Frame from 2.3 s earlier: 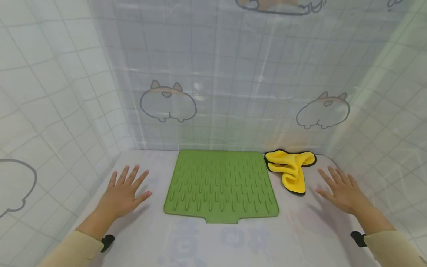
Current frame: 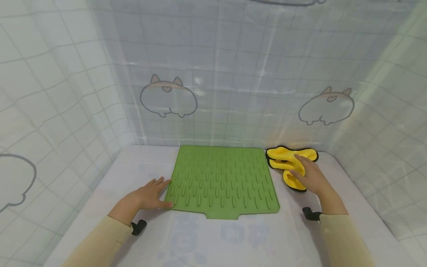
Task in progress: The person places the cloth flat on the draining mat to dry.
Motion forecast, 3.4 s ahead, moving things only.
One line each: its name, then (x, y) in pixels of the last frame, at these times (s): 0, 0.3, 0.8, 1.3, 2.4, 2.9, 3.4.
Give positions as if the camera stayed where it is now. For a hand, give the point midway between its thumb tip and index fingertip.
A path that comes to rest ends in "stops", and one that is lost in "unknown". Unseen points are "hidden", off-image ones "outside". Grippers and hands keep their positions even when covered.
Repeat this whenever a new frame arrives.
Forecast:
yellow cloth with black trim: (291, 163) (291, 163) (291, 163) (290, 164) (283, 171) (271, 167) (256, 166)
right hand: (288, 163) (287, 164) (288, 164) (287, 164) (285, 156) (272, 154) (254, 153)

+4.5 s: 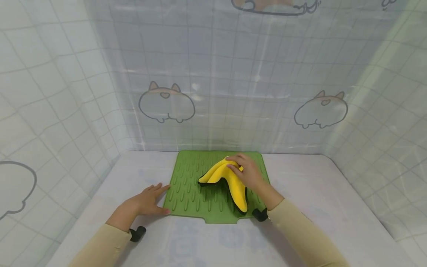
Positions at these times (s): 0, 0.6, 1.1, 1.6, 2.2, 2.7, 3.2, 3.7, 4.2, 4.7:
right hand: (221, 165) (218, 176) (218, 182) (224, 176) (236, 169) (240, 165) (240, 161) (238, 165) (237, 167) (240, 164)

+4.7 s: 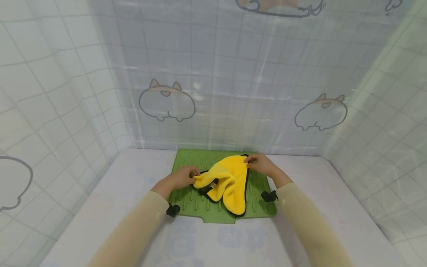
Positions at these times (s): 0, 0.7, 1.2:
yellow cloth with black trim: (225, 182) (228, 169) (228, 172)
left hand: (192, 180) (184, 158) (187, 161)
right hand: (240, 164) (246, 150) (245, 155)

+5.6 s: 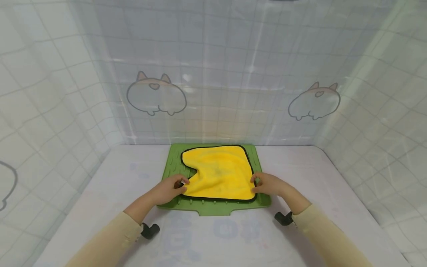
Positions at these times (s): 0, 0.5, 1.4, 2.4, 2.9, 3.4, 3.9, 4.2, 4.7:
left hand: (182, 188) (181, 189) (174, 196) (179, 182) (182, 177) (178, 177) (179, 178) (181, 167) (182, 158)
right hand: (246, 188) (244, 190) (247, 194) (243, 182) (241, 171) (242, 171) (242, 170) (241, 164) (237, 156)

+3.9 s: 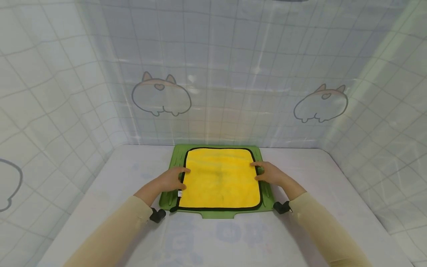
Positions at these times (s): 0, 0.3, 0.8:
left hand: (183, 179) (184, 167) (186, 159)
right hand: (246, 172) (245, 166) (241, 158)

